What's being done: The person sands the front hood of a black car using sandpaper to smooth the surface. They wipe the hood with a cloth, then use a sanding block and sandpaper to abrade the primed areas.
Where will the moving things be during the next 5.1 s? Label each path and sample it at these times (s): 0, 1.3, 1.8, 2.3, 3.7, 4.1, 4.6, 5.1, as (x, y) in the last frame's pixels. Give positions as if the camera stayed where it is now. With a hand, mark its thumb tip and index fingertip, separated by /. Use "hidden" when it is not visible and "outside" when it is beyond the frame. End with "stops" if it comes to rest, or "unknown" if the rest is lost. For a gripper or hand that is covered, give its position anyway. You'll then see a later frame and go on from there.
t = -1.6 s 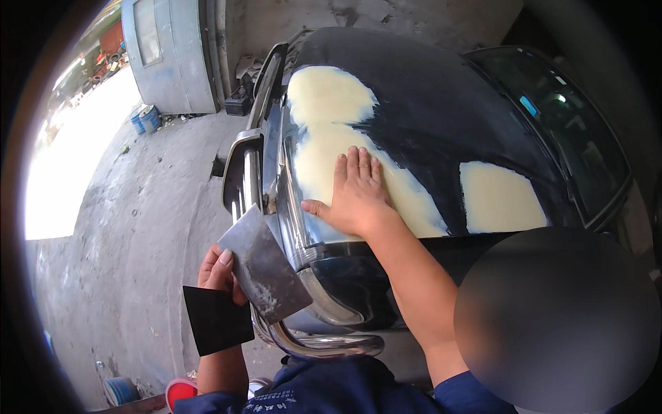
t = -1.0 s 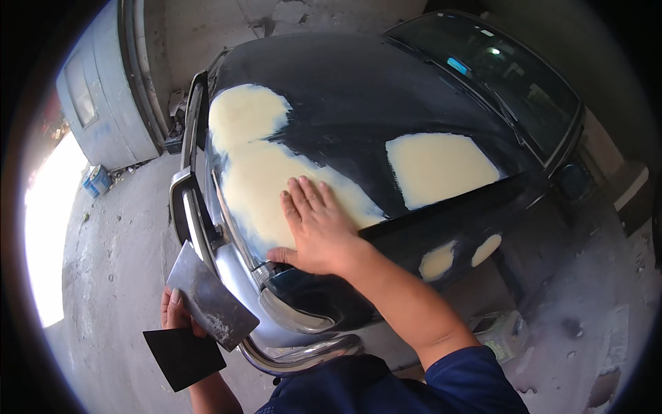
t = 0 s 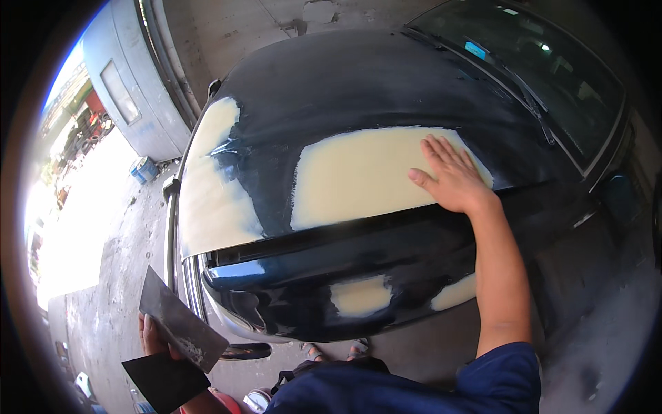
shiny steel putty scraper: (182, 320) (206, 312) (221, 306) (220, 312) (186, 341) (141, 360) (144, 361) (126, 314)
dark steel putty scraper: (165, 381) (184, 380) (193, 373) (194, 384) (173, 399) (141, 404) (145, 402) (117, 351)
left hand: (144, 310)/(150, 300) (164, 307)/(170, 289) (178, 300)/(184, 282) (178, 299)/(185, 279) (149, 339)/(156, 334) (117, 360)/(119, 353) (123, 370)/(128, 362) (106, 314)/(108, 310)
right hand: (411, 172)/(428, 139) (421, 162)/(445, 135) (403, 192)/(442, 157) (417, 157)/(446, 138) (273, 193)/(307, 149) (206, 256)/(224, 211) (204, 209)/(234, 167) (186, 240)/(199, 198)

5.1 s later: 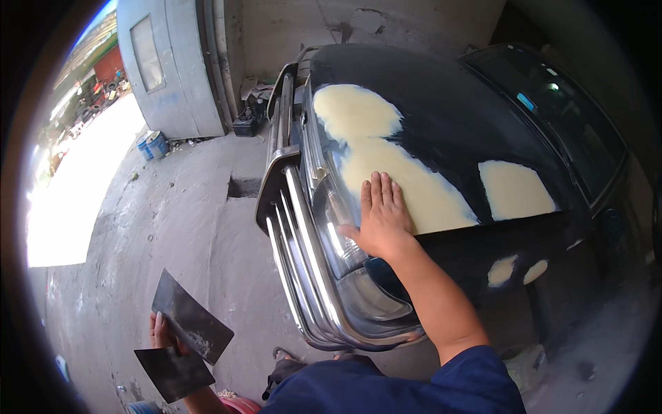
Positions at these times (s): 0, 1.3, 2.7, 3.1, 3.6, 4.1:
shiny steel putty scraper: (192, 317) (198, 171) (263, 116) (261, 116) (261, 112) (255, 110)
dark steel putty scraper: (175, 373) (158, 190) (233, 114) (233, 113) (233, 108) (227, 107)
left hand: (154, 316)/(158, 311) (181, 150)/(189, 151) (259, 99)/(260, 103) (259, 99)/(259, 103) (259, 94)/(260, 98) (253, 92)/(255, 96)
right hand: (345, 221)/(371, 178) (387, 175)/(434, 174) (333, 123)/(366, 116) (347, 103)/(380, 103) (324, 103)/(350, 93) (350, 112)/(385, 112)

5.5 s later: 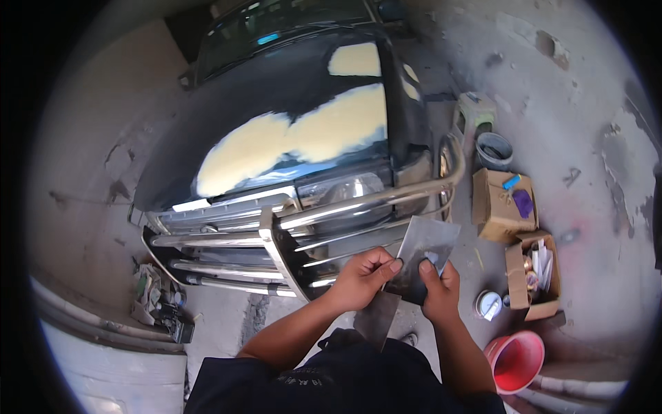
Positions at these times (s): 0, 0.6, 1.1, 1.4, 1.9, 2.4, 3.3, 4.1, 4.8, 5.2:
shiny steel putty scraper: (425, 257) (501, 263) (424, 293) (449, 274) (468, 268) (467, 266) (465, 271) (432, 293) (414, 304) (439, 270)
dark steel putty scraper: (376, 318) (409, 283) (434, 249) (433, 237) (430, 250) (428, 253) (426, 273) (402, 256) (408, 255) (415, 255)
left hand: (396, 263)/(390, 272) (420, 254)/(422, 271) (428, 245)/(435, 254) (430, 234)/(436, 230) (438, 258)/(448, 247) (434, 262)/(443, 247) (433, 278)/(427, 274) (401, 238)/(407, 227) (410, 239)/(409, 234) (409, 234)/(418, 226)
right hand: (424, 265)/(416, 257) (501, 265)/(499, 255) (437, 294)/(442, 270) (441, 290)/(452, 276) (464, 269)/(478, 257) (467, 267)/(479, 259) (463, 270)/(476, 263) (436, 303)/(440, 286) (416, 296)/(418, 297) (423, 276)/(437, 280)

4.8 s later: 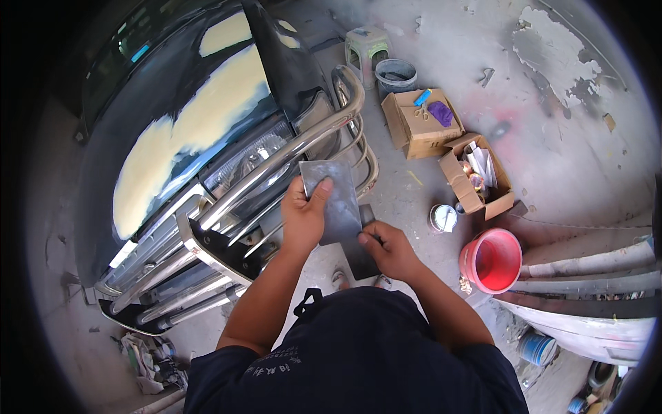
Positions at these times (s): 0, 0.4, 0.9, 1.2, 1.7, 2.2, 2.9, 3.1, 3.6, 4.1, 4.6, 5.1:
shiny steel putty scraper: (362, 248) (371, 203) (383, 181) (390, 200) (359, 225) (371, 202) (358, 230) (406, 159) (395, 218) (403, 228) (382, 255) (414, 184)
dark steel putty scraper: (332, 201) (339, 197) (344, 207) (332, 195) (336, 184) (341, 185) (340, 179) (356, 201) (337, 190) (349, 198) (370, 211) (366, 233)
left hand: (327, 184)/(325, 179) (323, 178)/(330, 167) (328, 184)/(338, 172) (311, 170)/(321, 151) (318, 162)/(338, 148) (323, 159)/(351, 159) (319, 154)/(352, 154) (346, 176)/(361, 177) (334, 172)/(333, 160) (348, 182)/(349, 166) (370, 201)/(368, 190) (368, 217)/(364, 220)
right hand: (361, 239)/(363, 239) (357, 216)/(374, 214) (373, 180)/(384, 185) (390, 198)/(411, 158) (360, 227)/(373, 196) (370, 212)/(384, 181) (359, 236)/(372, 205) (405, 159)/(426, 139) (400, 215)/(406, 194) (405, 220)/(409, 201) (373, 242)/(384, 245) (421, 186)/(420, 193)

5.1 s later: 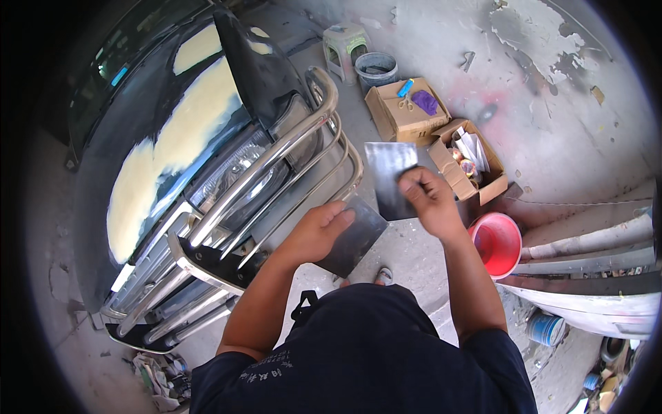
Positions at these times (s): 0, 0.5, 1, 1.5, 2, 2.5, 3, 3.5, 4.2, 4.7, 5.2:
shiny steel putty scraper: (394, 180) (381, 213) (380, 217) (352, 222) (372, 230) (323, 213) (314, 220) (313, 220) (325, 226) (337, 217) (348, 207)
dark steel putty scraper: (351, 235) (319, 218) (305, 209) (315, 208) (315, 209) (315, 200) (311, 196) (311, 194) (306, 201) (309, 202) (312, 203)
left hand: (351, 219)/(347, 222) (314, 190)/(321, 194) (284, 181)/(327, 177) (292, 189)/(318, 177) (292, 190)/(315, 172) (279, 197)/(325, 176) (268, 192)/(321, 172) (264, 191)/(324, 170) (258, 186)/(323, 168) (267, 184)/(327, 170) (267, 184)/(325, 172)
right hand: (402, 182)/(402, 189) (386, 209)/(390, 217) (379, 208)/(390, 182) (350, 212)/(352, 184) (375, 224)/(357, 201) (330, 221)/(324, 194) (328, 231)/(318, 203) (325, 233)/(315, 206) (329, 216)/(325, 195) (331, 212)/(330, 194) (336, 200)/(337, 182)

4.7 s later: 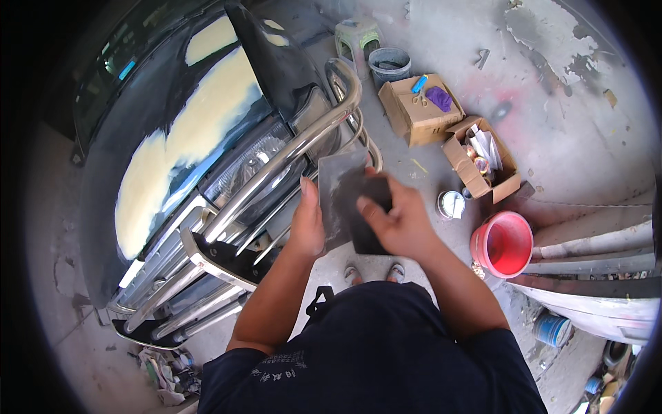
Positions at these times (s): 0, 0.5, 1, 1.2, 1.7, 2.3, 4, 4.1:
shiny steel putty scraper: (368, 213) (380, 203) (384, 197) (371, 213) (366, 224) (377, 207) (322, 219) (319, 216)
dark steel putty scraper: (339, 197) (342, 198) (344, 199) (342, 199) (347, 199) (348, 207) (329, 187) (329, 185)
left hand: (297, 177)/(357, 164) (297, 177)/(354, 166) (301, 177)/(357, 164) (301, 180)/(360, 167) (304, 182)/(362, 168) (306, 188)/(357, 172) (286, 180)/(343, 164) (285, 180)/(342, 164)
right hand: (363, 207)/(361, 189) (368, 196)/(368, 177) (374, 185)/(375, 167) (367, 198)/(369, 180) (363, 213)/(364, 191) (371, 197)/(375, 176) (339, 216)/(334, 194) (336, 217)/(331, 196)

